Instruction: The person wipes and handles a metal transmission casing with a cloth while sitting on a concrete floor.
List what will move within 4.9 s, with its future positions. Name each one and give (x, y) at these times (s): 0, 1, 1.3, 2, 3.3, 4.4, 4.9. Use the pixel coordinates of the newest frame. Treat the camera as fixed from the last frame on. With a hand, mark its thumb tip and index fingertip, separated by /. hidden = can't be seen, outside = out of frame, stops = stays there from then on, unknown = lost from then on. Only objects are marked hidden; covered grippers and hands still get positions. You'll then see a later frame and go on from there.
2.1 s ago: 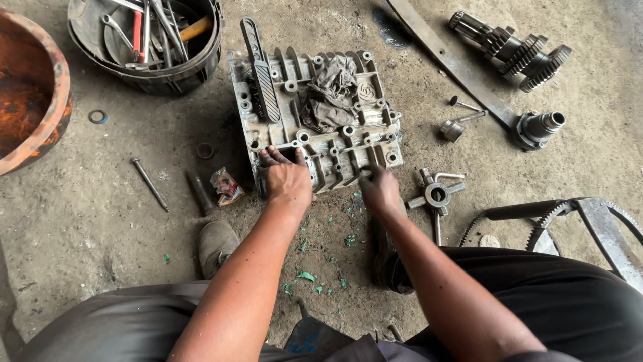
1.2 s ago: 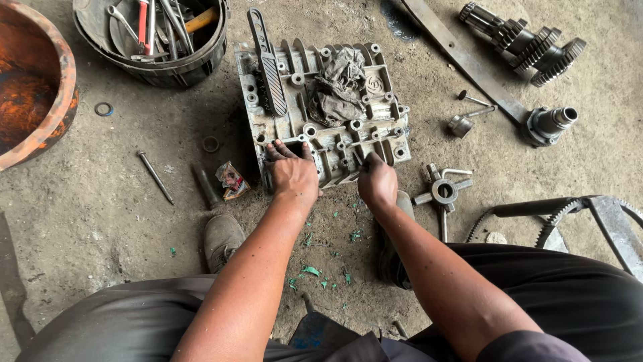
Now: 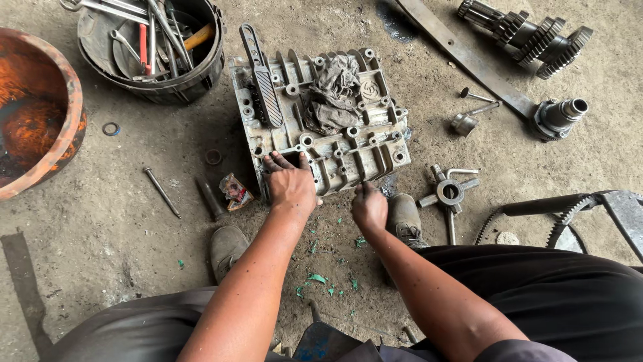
left hand: (316, 197)/(299, 148) (303, 196)/(283, 168) (302, 213)/(292, 168) (307, 217)/(291, 175) (311, 215)/(296, 184) (308, 219)/(294, 184) (304, 217)/(296, 184)
right hand: (362, 187)/(359, 190) (344, 183)/(344, 186) (344, 174)/(339, 183) (345, 173)/(344, 176) (345, 184)/(347, 189) (350, 176)/(356, 185) (352, 176)/(356, 184)

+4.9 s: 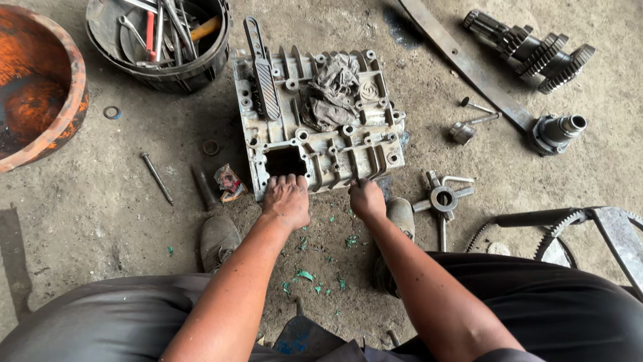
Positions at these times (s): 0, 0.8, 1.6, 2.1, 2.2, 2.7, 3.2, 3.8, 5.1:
right hand: (352, 179)/(355, 188) (343, 182)/(344, 193) (353, 183)/(349, 187) (358, 185)/(357, 193) (351, 184)/(350, 195) (350, 195)/(351, 197) (348, 173)/(347, 191) (359, 172)/(362, 185) (358, 186)/(350, 172)

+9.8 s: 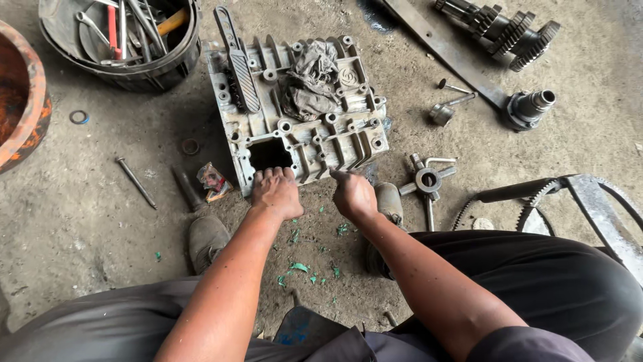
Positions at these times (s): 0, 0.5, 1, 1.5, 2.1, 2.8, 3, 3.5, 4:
right hand: (343, 183)/(330, 172) (343, 171)/(329, 159) (342, 176)/(328, 161) (341, 165)/(328, 156) (338, 167)/(327, 158) (333, 160)/(322, 143) (336, 168)/(321, 145) (328, 164)/(319, 147) (331, 167)/(322, 154)

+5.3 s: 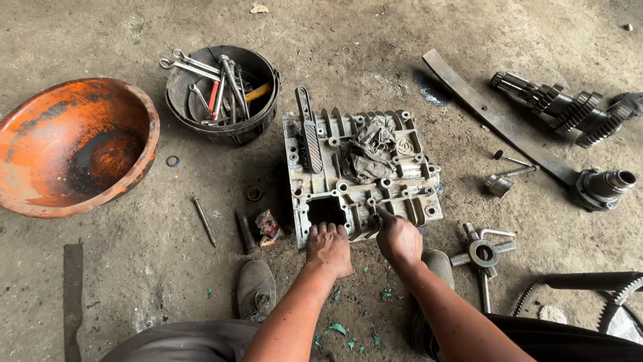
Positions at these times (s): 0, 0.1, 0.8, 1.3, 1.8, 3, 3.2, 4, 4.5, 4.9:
right hand: (387, 224)/(378, 207) (389, 229)/(378, 209) (395, 230)/(382, 216) (395, 232)/(386, 220) (400, 239)/(390, 227) (394, 234)/(389, 222) (393, 239)/(388, 227) (384, 229)/(378, 218) (386, 221)/(382, 215) (388, 232)/(380, 219)

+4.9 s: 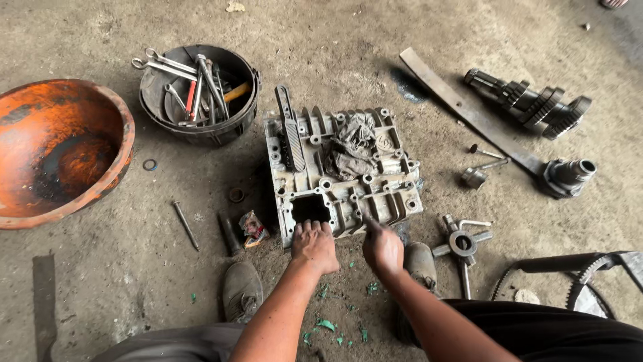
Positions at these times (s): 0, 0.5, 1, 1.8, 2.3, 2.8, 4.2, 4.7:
crumpled grey cloth rag: (351, 147) (351, 147) (351, 147) (351, 147) (351, 147) (351, 147) (310, 180) (360, 156)
left hand: (329, 266)/(318, 224) (331, 267)/(318, 221) (328, 266)/(317, 225) (328, 262)/(319, 224) (330, 261)/(320, 215) (332, 258)/(322, 220) (303, 154)/(313, 159) (352, 147)/(365, 157)
right hand: (373, 228)/(365, 215) (378, 229)/(370, 216) (376, 234)/(370, 219) (375, 226)/(367, 212) (379, 228)/(372, 216) (376, 209)/(373, 199) (317, 177)/(323, 161) (367, 142)/(365, 141)

